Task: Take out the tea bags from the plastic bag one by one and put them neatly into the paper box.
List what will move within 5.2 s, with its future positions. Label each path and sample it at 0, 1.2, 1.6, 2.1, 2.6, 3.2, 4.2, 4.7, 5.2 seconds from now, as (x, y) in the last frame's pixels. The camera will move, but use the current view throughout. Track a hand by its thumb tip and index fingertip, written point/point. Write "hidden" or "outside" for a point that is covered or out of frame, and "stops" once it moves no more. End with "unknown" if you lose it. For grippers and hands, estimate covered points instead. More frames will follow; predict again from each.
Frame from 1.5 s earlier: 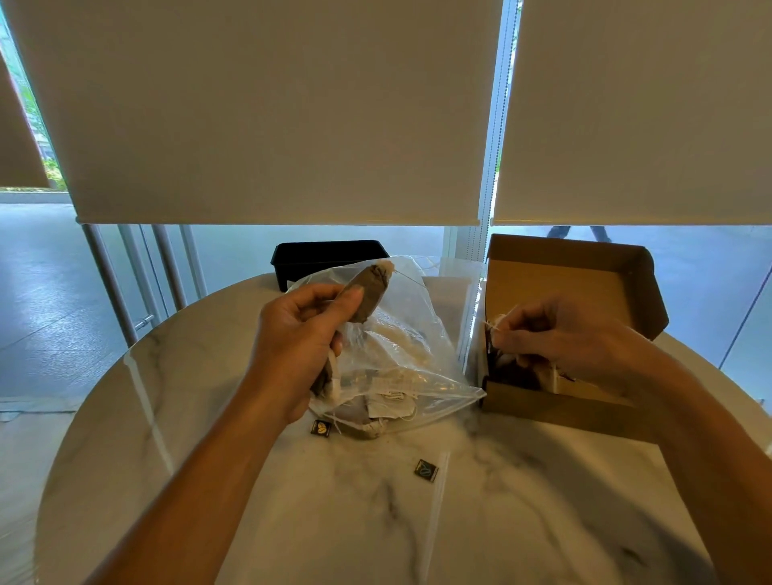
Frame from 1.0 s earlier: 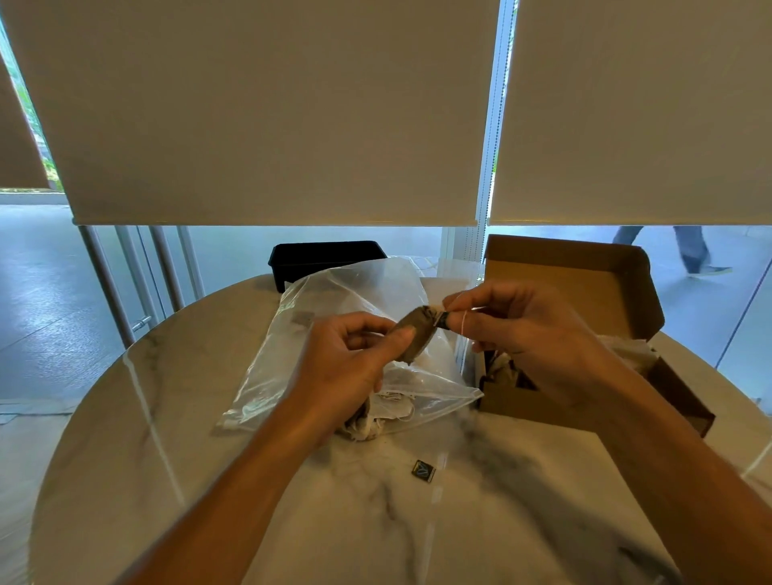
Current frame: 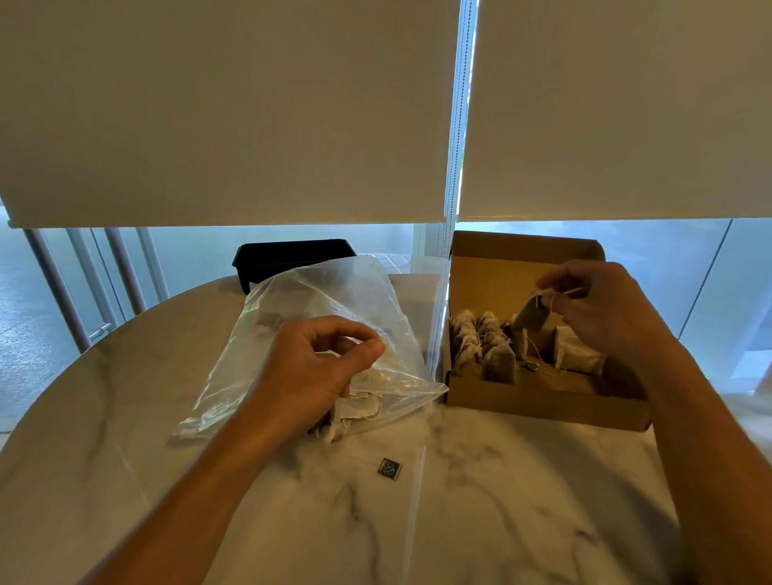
brown tea bag with dark tag: (532, 314) (512, 335) (512, 335) (512, 335) (512, 335) (512, 335) (512, 335) (512, 335) hidden
brown tea bag with dark tag: hidden hidden hidden (320, 395) (361, 373) (303, 299) (370, 347) (481, 300) (527, 348)
left hand: (381, 340)/(382, 337) (374, 339)/(372, 341) (372, 333)/(372, 335) (328, 295)/(334, 284) (375, 357)/(388, 337) (328, 306)/(323, 266) (395, 359)/(367, 297) (371, 387)/(362, 382) (347, 390)/(360, 402)
right hand: (540, 293)/(533, 283) (546, 332)/(521, 305) (510, 307)/(491, 287) (328, 395)/(327, 408) (377, 328)/(371, 314) (414, 367)/(406, 378) (390, 334)/(384, 326) (496, 279)/(493, 265) (523, 329)/(518, 322)

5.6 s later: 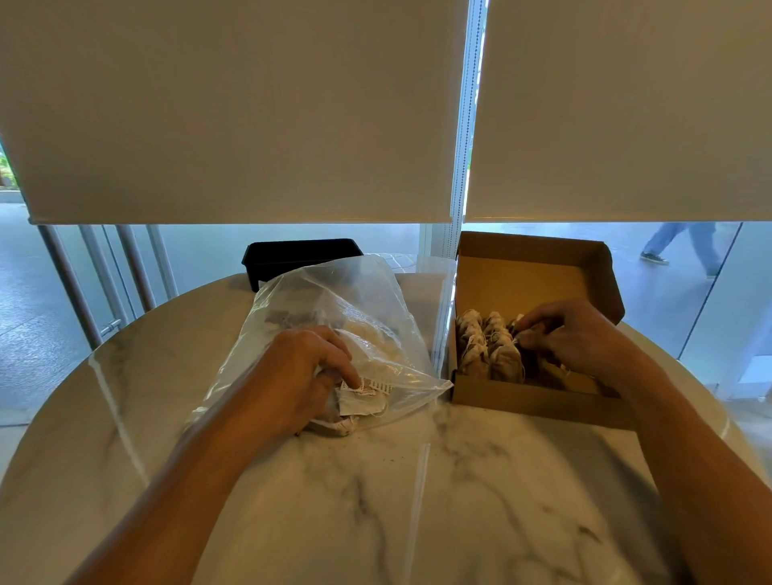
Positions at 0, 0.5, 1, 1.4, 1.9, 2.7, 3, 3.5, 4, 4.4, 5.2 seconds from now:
clear plastic bag: (332, 326) (332, 326) (318, 330) (314, 329) (321, 314) (324, 327) stops
brown tea bag with dark tag: (333, 425) (333, 425) (333, 425) (326, 424) (333, 355) (354, 328) (371, 336) (379, 346) (408, 326) (519, 299) (536, 355)
left hand: (347, 375)/(364, 390) (332, 394)/(347, 406) (290, 388)/(322, 377) (349, 427)/(347, 396) (335, 349)/(338, 344) (348, 318)/(354, 304) (368, 327)/(375, 316) (389, 350)/(381, 309) (392, 371)/(377, 357) (356, 392)/(365, 399) (335, 385)/(358, 390)
right hand: (519, 340)/(511, 333) (516, 305)/(514, 294) (378, 392)/(355, 369) (374, 404)/(349, 329) (363, 395)/(356, 342) (440, 321)/(429, 310) (419, 328)/(406, 316) (396, 320)/(402, 292) (428, 310)/(422, 297) (533, 284)/(533, 260) (535, 344)/(523, 329)

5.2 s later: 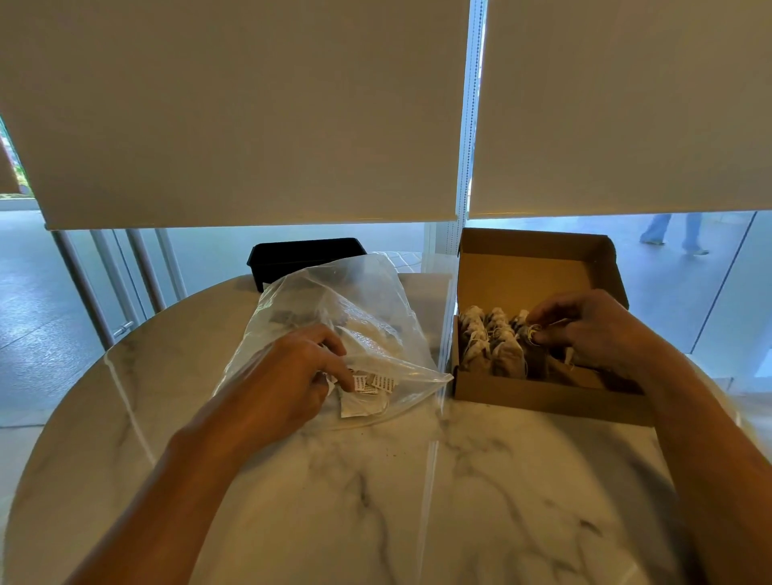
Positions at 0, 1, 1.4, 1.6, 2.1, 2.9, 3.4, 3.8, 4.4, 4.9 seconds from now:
white square tea bag: hidden hidden hidden hidden hidden hidden (376, 347) (369, 334) (327, 294) (312, 283)
left hand: (338, 382)/(361, 387) (332, 369)/(354, 384) (324, 368)/(354, 380) (318, 362)/(356, 365) (355, 357)/(356, 326) (370, 374)/(385, 368) (371, 346)/(374, 331) (376, 341)/(371, 304) (320, 295)/(298, 250) (300, 293)/(309, 267)
right hand: (537, 339)/(526, 325) (532, 334)/(525, 318) (523, 307)/(519, 289) (446, 322)/(439, 306) (401, 374)/(377, 329) (399, 382)/(377, 325) (376, 357)/(372, 353) (379, 345)/(374, 343) (388, 365)/(372, 334) (391, 367)/(392, 377)

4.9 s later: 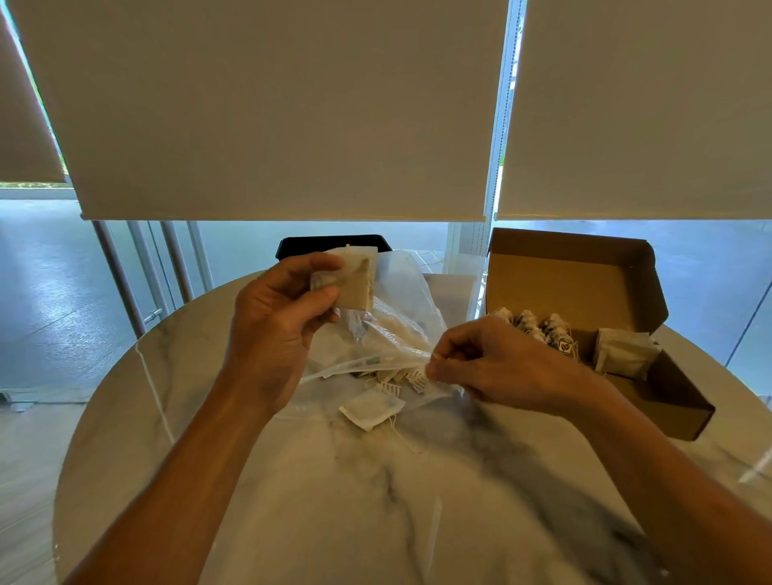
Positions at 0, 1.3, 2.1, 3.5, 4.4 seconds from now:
white square tea bag: (347, 277) (487, 317) (619, 355) (622, 358) (625, 358)
white square tea bag: (372, 408) (372, 408) (372, 408) (386, 407) (395, 333)
left hand: (335, 287)/(348, 262) (392, 359)/(398, 355) (377, 370)/(402, 372) (389, 455)/(390, 424) (380, 302)/(388, 295)
right hand: (421, 364)/(422, 375) (504, 300)/(486, 287) (643, 342)/(633, 340) (637, 348)/(624, 331) (412, 385)/(416, 396)

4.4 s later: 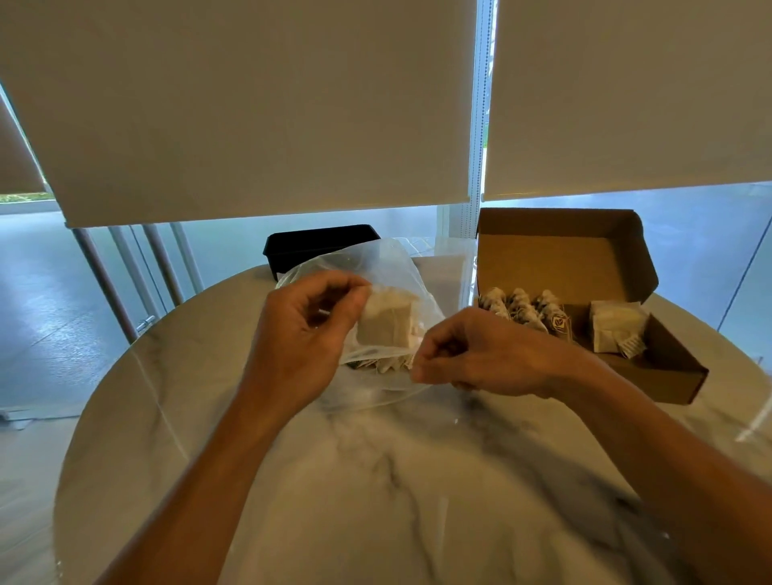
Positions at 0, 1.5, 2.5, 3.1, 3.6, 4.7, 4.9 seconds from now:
clear plastic bag: (362, 308) (362, 308) (362, 308) (362, 308) (362, 308) (344, 311) (344, 315)
white square tea bag: (386, 320) (390, 339) (628, 331) (620, 333) stops
left hand: (368, 289)/(376, 281) (381, 305)/(386, 297) (368, 353)/(389, 355) (367, 352)/(391, 354) (363, 354)/(393, 345) (401, 351)/(387, 312) (402, 358)/(391, 322)
right hand: (407, 371)/(412, 381) (425, 311)/(414, 303) (645, 313)/(632, 310) (646, 315)/(627, 311) (613, 283)/(598, 261) (407, 361)/(394, 280) (409, 359)/(398, 280)

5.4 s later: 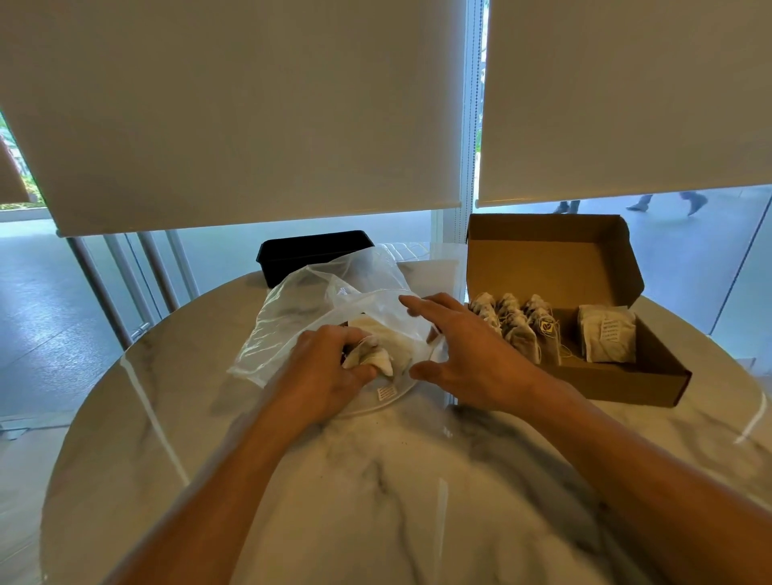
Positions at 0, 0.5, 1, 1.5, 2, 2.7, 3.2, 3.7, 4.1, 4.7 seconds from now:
clear plastic bag: (338, 320) (350, 329) (326, 319) stops
white square tea bag: hidden (380, 346) (369, 349) (432, 315) (415, 330) (375, 324) (369, 314) (401, 338) (497, 307) (601, 333)
bunch of white tea bags: (368, 356) (331, 304) (318, 285) (313, 296) (350, 320) (317, 307) (318, 308) (353, 334) stops
left hand: (388, 362)/(384, 346) (350, 309)/(365, 299) (324, 285)/(348, 271) (310, 297)/(340, 269) (398, 339)/(392, 336) (359, 316)/(344, 329) (355, 303)/(339, 331) (392, 331)/(389, 333) (383, 332)/(387, 325) (382, 332)/(385, 331)
right hand: (402, 366)/(395, 291) (382, 363)/(376, 312) (360, 362)/(354, 356) (434, 281)/(423, 282) (421, 300)/(405, 296) (434, 334)/(419, 322) (439, 322)/(428, 305) (416, 327)/(402, 297) (504, 293)/(505, 295) (618, 323)/(612, 317)

